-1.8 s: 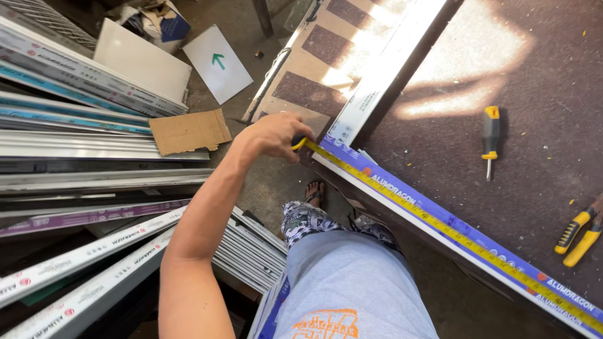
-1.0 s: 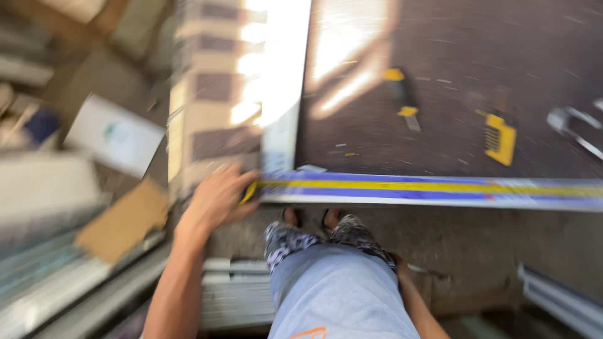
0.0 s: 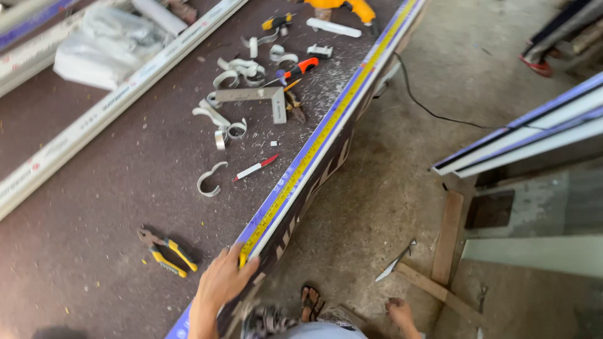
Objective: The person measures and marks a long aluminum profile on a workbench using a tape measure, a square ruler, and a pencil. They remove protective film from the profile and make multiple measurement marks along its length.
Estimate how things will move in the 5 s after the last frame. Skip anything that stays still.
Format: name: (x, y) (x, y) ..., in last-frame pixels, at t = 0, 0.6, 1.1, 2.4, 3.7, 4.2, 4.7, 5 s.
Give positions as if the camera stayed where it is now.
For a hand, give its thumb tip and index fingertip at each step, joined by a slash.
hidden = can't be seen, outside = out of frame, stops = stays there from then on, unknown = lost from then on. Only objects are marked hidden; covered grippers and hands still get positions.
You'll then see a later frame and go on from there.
yellow and black tape measure: (241, 260) (302, 138) (312, 136) hidden (314, 162) (327, 137) stops
orange pencil: (292, 85) (292, 85) (284, 74) (421, 37) (414, 35) (417, 55) (373, 98) (360, 107)
left hand: (253, 262)/(239, 245) (315, 134)/(299, 128) (323, 133)/(307, 131) unknown
right hand: (373, 287)/(377, 280) (360, 122)/(359, 118) (289, 72)/(281, 65) (411, 32)/(412, 37) (402, 31)/(403, 35) (425, 39)/(404, 54) (366, 98)/(364, 95) (354, 108)/(353, 106)

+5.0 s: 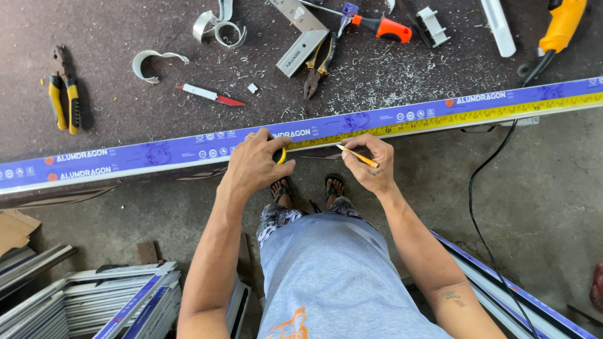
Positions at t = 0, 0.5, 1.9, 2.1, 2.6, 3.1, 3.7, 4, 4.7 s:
yellow and black tape measure: (279, 155) (282, 158) (280, 158) (281, 157) (291, 194) (332, 204) (270, 215) (324, 202) (317, 172)
orange pencil: (358, 155) (347, 155) (346, 156) (349, 156) (440, 169) (395, 165) hidden hidden hidden
left hand: (292, 164)/(288, 141) (292, 165)/(289, 142) (292, 166)/(287, 143) (292, 166)/(288, 143) (303, 204)/(297, 182) (338, 211)/(335, 190) (258, 200)/(260, 198) (120, 213)/(129, 211) outside/(9, 204)
right hand: (346, 151)/(347, 148) (334, 150)/(335, 146) (332, 152)/(333, 149) (337, 154)/(338, 151) (469, 155)/(447, 148) (395, 149)/(382, 156) (262, 230)/(251, 195) (307, 207)/(295, 184) (330, 166)/(325, 151)

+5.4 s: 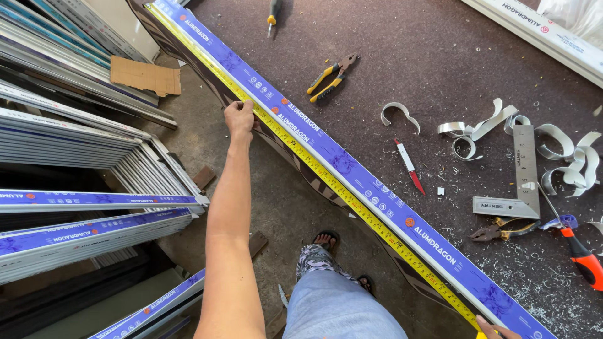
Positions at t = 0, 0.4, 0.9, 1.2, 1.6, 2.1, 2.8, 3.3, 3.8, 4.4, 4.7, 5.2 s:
yellow and black tape measure: (484, 334) outside (485, 337) (484, 338) outside (409, 316) (465, 337) outside outside outside stops
metal square ruler: (526, 179) (526, 179) (526, 179) (526, 179) (526, 179) (526, 179) (526, 179) (526, 179) (566, 142) (516, 137) stops
worn black and yellow pliers: (504, 229) (504, 229) (504, 229) (504, 229) (504, 229) (504, 229) (504, 229) (504, 229) (546, 188) (517, 163) stops
left hand: (250, 97)/(251, 104) (254, 95)/(252, 95) (253, 87)/(260, 95) (258, 95)/(264, 95) (249, 92)/(260, 93) (407, 252)/(415, 257) (487, 330)/(494, 332) (587, 334)/(597, 293) (524, 203)/(548, 190) (488, 265)/(494, 258) (464, 253)/(476, 247) (458, 258)/(474, 251)
right hand: (459, 295)/(462, 291) (467, 324)/(476, 302) outside/(481, 308) outside/(481, 311) outside/(478, 311) (420, 335)/(438, 295) outside outside outside (530, 300)/(535, 293) (496, 274)/(503, 270) (489, 272)/(494, 268)

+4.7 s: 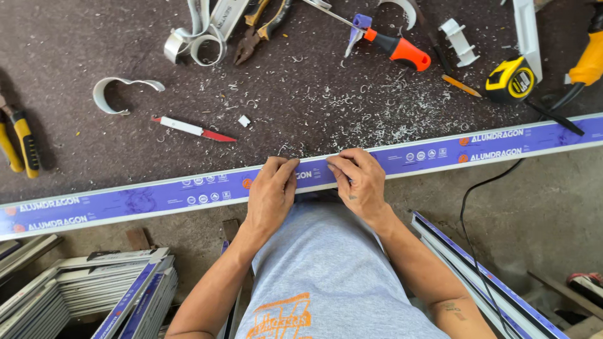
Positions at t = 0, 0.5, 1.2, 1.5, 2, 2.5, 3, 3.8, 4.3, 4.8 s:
left hand: (295, 173)/(298, 159) (299, 177)/(300, 164) (300, 177)/(301, 164) (299, 177)/(300, 164) (302, 176)/(303, 164) (301, 186)/(301, 175) (282, 180)/(281, 172) (305, 173)/(300, 163) (308, 167)/(303, 161) (310, 167)/(307, 169)
right hand: (330, 164)/(330, 157) (327, 165)/(325, 159) (326, 163)/(326, 160) (325, 162)/(327, 157) (325, 161)/(327, 160) (335, 175)/(332, 166) (326, 176)/(330, 172) (329, 183)/(333, 176) (330, 189)/(330, 179) (324, 174)/(323, 170)

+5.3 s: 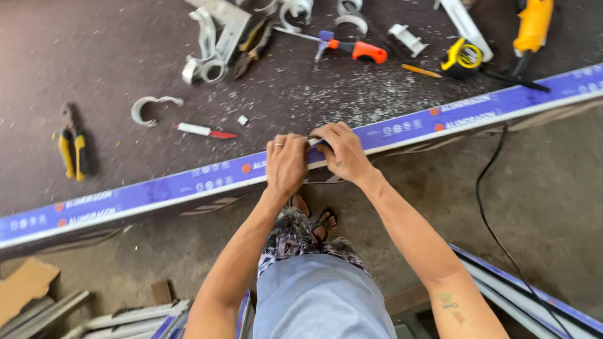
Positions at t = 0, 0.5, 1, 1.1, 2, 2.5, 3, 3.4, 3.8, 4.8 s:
yellow-handled pliers: (72, 143) (72, 143) (72, 143) (72, 143) (72, 143) (72, 143) (72, 143) (72, 143) (72, 143) (113, 142)
purple protective film strip: (300, 149) (296, 148) (299, 152) (299, 153) (288, 153) (266, 148) (223, 175) (224, 174) (218, 171) (227, 169)
purple protective film strip: (318, 142) (308, 144) (312, 151) (312, 151) (310, 152) (317, 145) (349, 145) (392, 137) (411, 126) (422, 127)
left hand: (302, 150)/(304, 145) (302, 151)/(301, 149) (320, 160)/(300, 144) (326, 163)/(308, 149) (300, 147)/(287, 146) (274, 140)/(272, 146) (194, 146)/(191, 154) (204, 155)/(197, 157) (190, 154)/(164, 149) (120, 147)/(108, 137)
right hand: (322, 146)/(315, 134) (315, 146)/(312, 143) (311, 160)/(311, 149) (319, 164)/(320, 154) (313, 146)/(313, 144) (319, 134)/(318, 133) (345, 132)/(347, 135) (412, 116)/(412, 120) (460, 103)/(462, 103) (507, 79)/(526, 69)

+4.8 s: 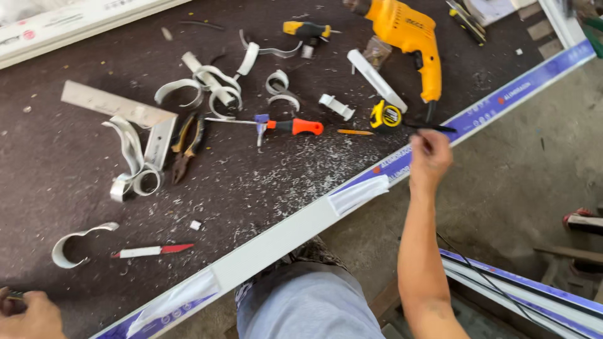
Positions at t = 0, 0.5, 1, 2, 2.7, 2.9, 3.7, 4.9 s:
yellow and black tape measure: (386, 116) (346, 176) (330, 278) outside (199, 319) (174, 325) (108, 286) (108, 286)
orange pencil: (355, 132) (355, 132) (350, 130) (357, 263) (357, 225) (346, 266) (349, 267) (315, 268)
metal square ruler: (137, 111) (137, 111) (137, 111) (137, 111) (137, 111) (137, 111) (132, 110) (272, 235)
yellow-handled pliers: (11, 301) outside stops
left hand: (24, 302)/(2, 296) (322, 211)/(303, 187) (307, 280)/(316, 252) outside/(236, 337) (190, 321)/(189, 312) (158, 329)/(161, 320) (166, 134)/(153, 133) (291, 288)/(284, 254)
right hand: (413, 140)/(424, 132) (357, 189)/(361, 159) (358, 129)/(360, 126) (337, 280)/(339, 274) (335, 230)/(337, 227) (331, 271)/(330, 269) (335, 267)/(334, 264) (297, 270)/(291, 268)

